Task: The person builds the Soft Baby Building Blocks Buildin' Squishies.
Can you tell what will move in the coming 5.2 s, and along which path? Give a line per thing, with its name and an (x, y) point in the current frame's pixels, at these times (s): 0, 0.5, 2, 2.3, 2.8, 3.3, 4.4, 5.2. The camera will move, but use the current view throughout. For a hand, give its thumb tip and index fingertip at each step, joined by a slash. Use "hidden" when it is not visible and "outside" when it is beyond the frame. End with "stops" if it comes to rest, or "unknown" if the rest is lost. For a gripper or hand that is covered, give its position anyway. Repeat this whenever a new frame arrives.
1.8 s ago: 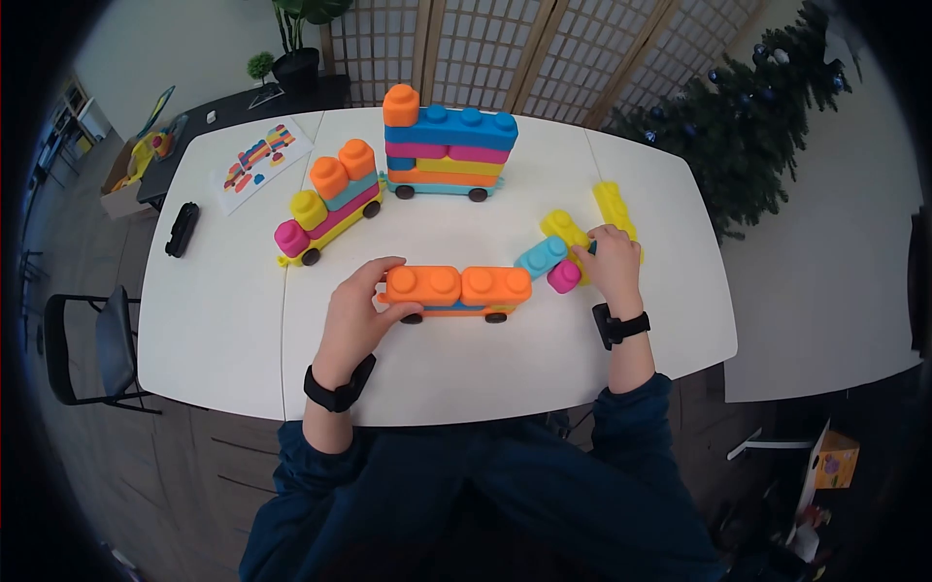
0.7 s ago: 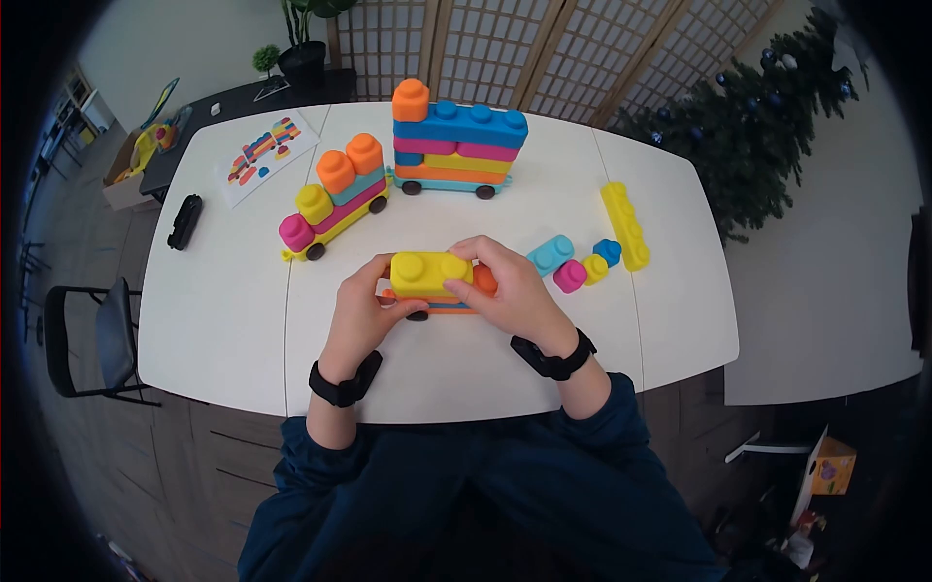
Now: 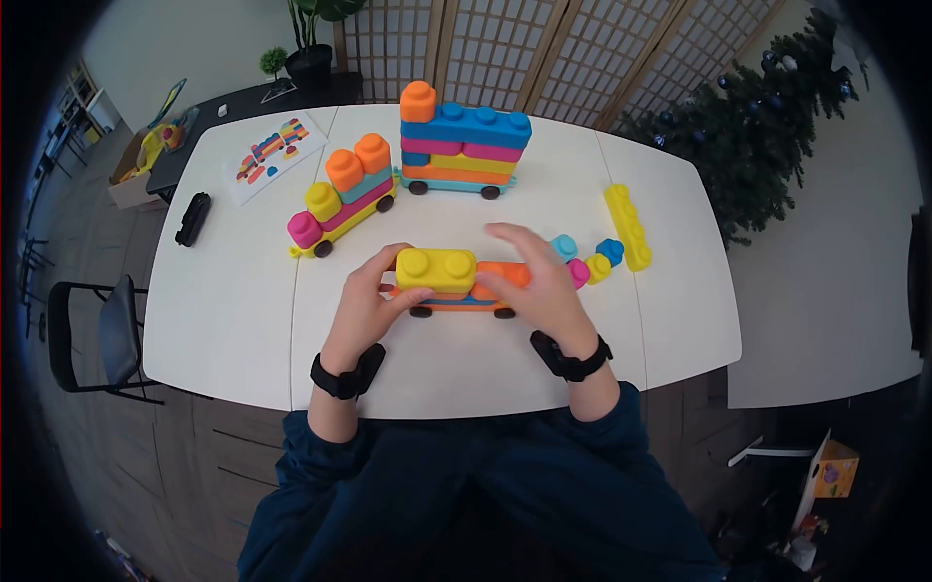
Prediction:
yellow single-stud block: (599, 268) (599, 267) hidden (499, 264) (499, 274) stops
dark blue single-stud block: (610, 252) (610, 252) (610, 252) (610, 252) (610, 252) (564, 246) (533, 276) (533, 276)
long yellow four-stud block: (628, 226) (628, 226) (628, 226) (628, 226) (628, 226) (628, 226) (628, 226) (609, 178)
left hand: (429, 289)/(413, 247) (433, 287)/(418, 243) (431, 288)/(418, 246) (430, 290)/(419, 246) (431, 290)/(419, 247) (431, 289)/(419, 246) (429, 289)/(418, 245) (421, 285)/(395, 212)
right hand: (480, 268)/(492, 229) (597, 272)/(610, 259) unknown

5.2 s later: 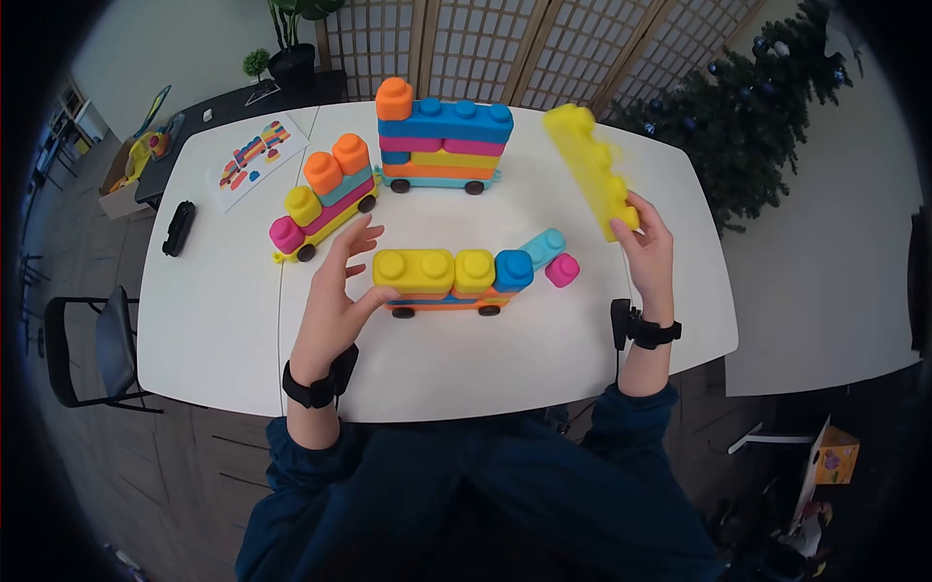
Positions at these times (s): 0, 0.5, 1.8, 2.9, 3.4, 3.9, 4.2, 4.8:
long yellow four-stud block: (591, 170) (454, 257) (447, 264) (449, 268) (444, 279) stops
light blue two-stud block: (543, 247) (543, 247) (543, 247) (488, 232) (457, 248) stops
pink single-stud block: (562, 269) (562, 269) (562, 269) (562, 269) (562, 269) (562, 269) (560, 269) (557, 237)
left hand: (401, 287)/(372, 214) (386, 259)/(375, 201) (392, 267)/(377, 220) stops
right hand: (610, 216)/(621, 190) (513, 276)/(508, 229) (536, 251)/(538, 204) (510, 221)/(525, 199) (466, 251)/(490, 224) (504, 260)/(510, 210) (561, 272)/(574, 243) (564, 248)/(571, 210)

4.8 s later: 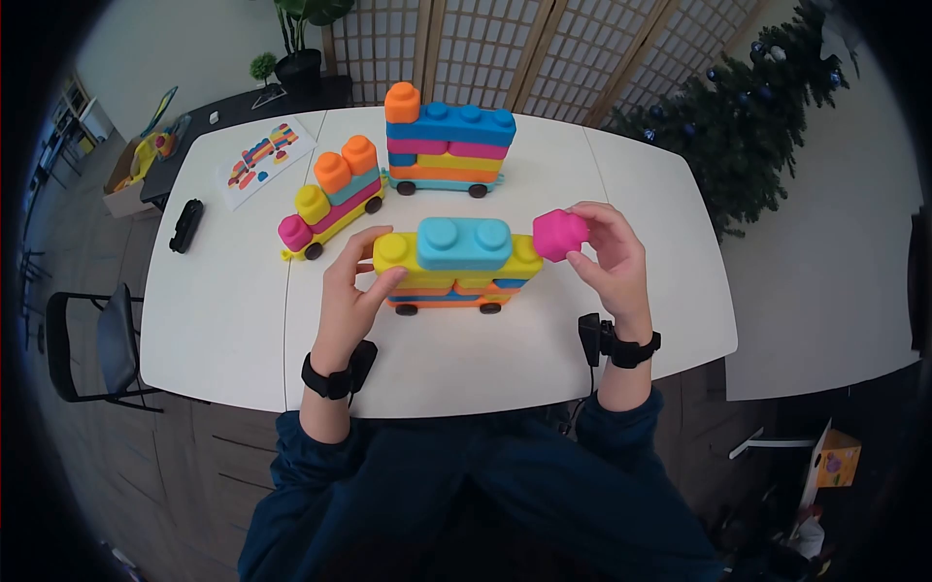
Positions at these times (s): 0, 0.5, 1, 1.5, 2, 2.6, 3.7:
orange wheeled block wagon: (448, 297) (450, 297) (454, 297) (558, 252) (554, 239) (542, 233) (542, 233)
yellow two-stud block: (424, 282) (424, 282) (426, 284) (550, 221) (548, 206) (537, 201) (537, 201)
yellow single-stud block: (475, 282) (475, 282) (479, 284) (582, 240) (576, 227) stops
dark blue single-stud block: (508, 284) (508, 284) (513, 283) (606, 259) (597, 245) stops
long yellow four-stud block: (457, 272) (457, 272) (462, 274) (578, 213) (575, 201) (567, 197) (567, 197)
light blue two-stud block: (463, 243) (463, 243) (469, 242) (599, 193) (591, 180) stops
pink single-stud block: (559, 234) (530, 244) (537, 244) (639, 233) (627, 219) stops
right hand: (566, 246)/(572, 209) (534, 262)/(530, 216) (503, 297)/(502, 256) (579, 273)/(595, 249) (574, 260)/(592, 236) (599, 273)/(622, 251) (729, 324)/(714, 324)

